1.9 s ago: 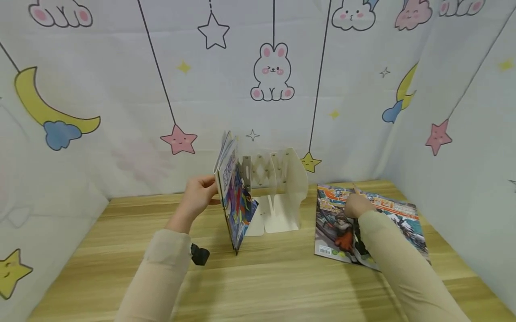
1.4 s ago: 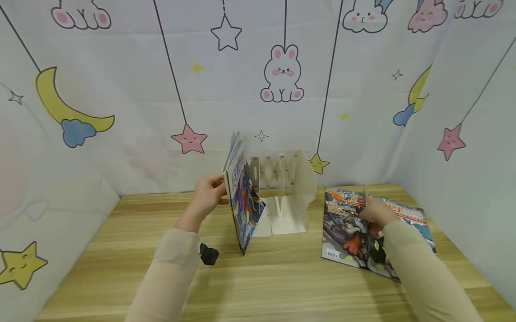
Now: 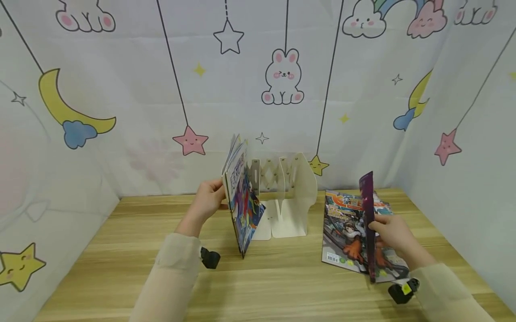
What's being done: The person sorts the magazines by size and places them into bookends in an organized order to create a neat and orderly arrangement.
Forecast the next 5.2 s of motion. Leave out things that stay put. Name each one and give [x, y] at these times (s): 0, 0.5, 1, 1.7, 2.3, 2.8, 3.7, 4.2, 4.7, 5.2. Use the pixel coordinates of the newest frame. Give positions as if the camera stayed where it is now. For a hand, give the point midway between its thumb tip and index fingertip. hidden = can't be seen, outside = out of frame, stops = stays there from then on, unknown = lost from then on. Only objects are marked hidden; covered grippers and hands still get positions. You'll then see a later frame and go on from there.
magazine with illustrated front and purple back cover: [370, 225] [369, 224] [366, 221] [367, 220] [368, 217] [368, 214] [366, 211] [365, 210] [359, 213] [356, 217]

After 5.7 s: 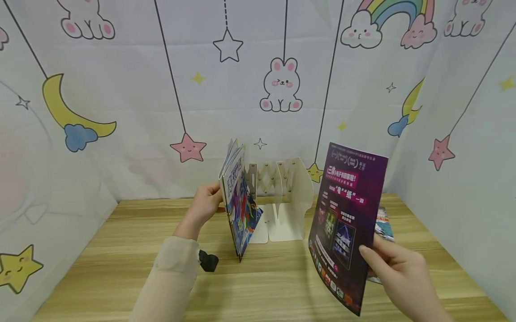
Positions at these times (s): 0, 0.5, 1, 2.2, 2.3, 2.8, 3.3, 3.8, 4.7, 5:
magazine with illustrated front and purple back cover: [347, 224] [341, 225] [330, 226] [316, 217] [316, 215] [310, 211] [305, 207] [303, 204] [301, 198] [299, 196]
right hand: [354, 236] [351, 240] [343, 242] [326, 233] [325, 233] [320, 230] [313, 228] [310, 226] [304, 222] [301, 222]

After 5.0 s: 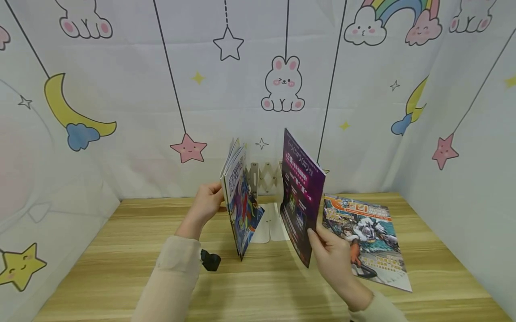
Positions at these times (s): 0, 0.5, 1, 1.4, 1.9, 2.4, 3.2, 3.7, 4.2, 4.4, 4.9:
right hand: [303, 223] [299, 221] [297, 217] [294, 218] [291, 219] [286, 219] [292, 219] [310, 214] [310, 215] [310, 217] [311, 220]

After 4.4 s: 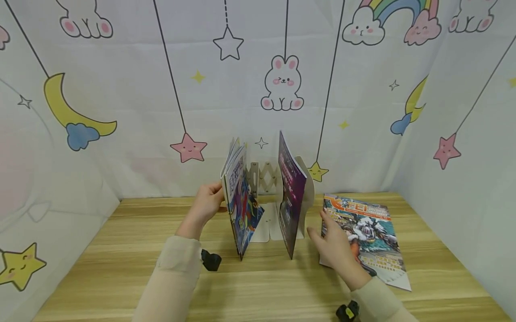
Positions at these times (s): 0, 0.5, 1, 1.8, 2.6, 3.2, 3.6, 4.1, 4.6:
magazine with illustrated front and purple back cover: [361, 237] [361, 237] [361, 237] [361, 237] [362, 235] [364, 234] [367, 232] [369, 230] hidden
right hand: [310, 216] [311, 219] [315, 219] [314, 234] [317, 234] [318, 227] [324, 224] [319, 218] unknown

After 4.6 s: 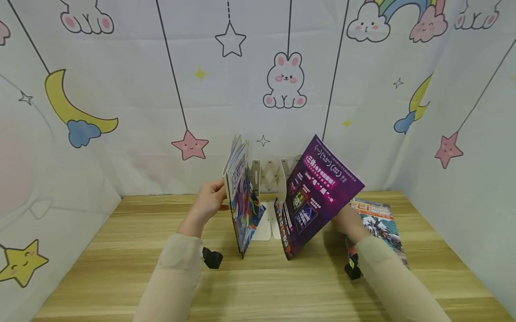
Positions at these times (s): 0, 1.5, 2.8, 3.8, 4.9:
magazine with illustrated front and purple back cover: hidden [361, 236] [367, 208] [364, 197] [345, 189]

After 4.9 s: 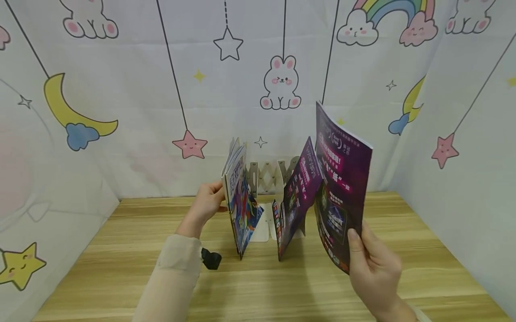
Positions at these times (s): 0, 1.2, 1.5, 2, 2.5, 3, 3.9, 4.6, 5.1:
magazine with illustrated front and purple back cover: [340, 189] [328, 196] [327, 193] [332, 192] [336, 192] [336, 192] [330, 198] [329, 200] [325, 204]
right hand: [346, 221] [333, 221] [332, 220] [334, 217] [337, 213] [336, 210] [330, 208] [324, 210] [316, 213]

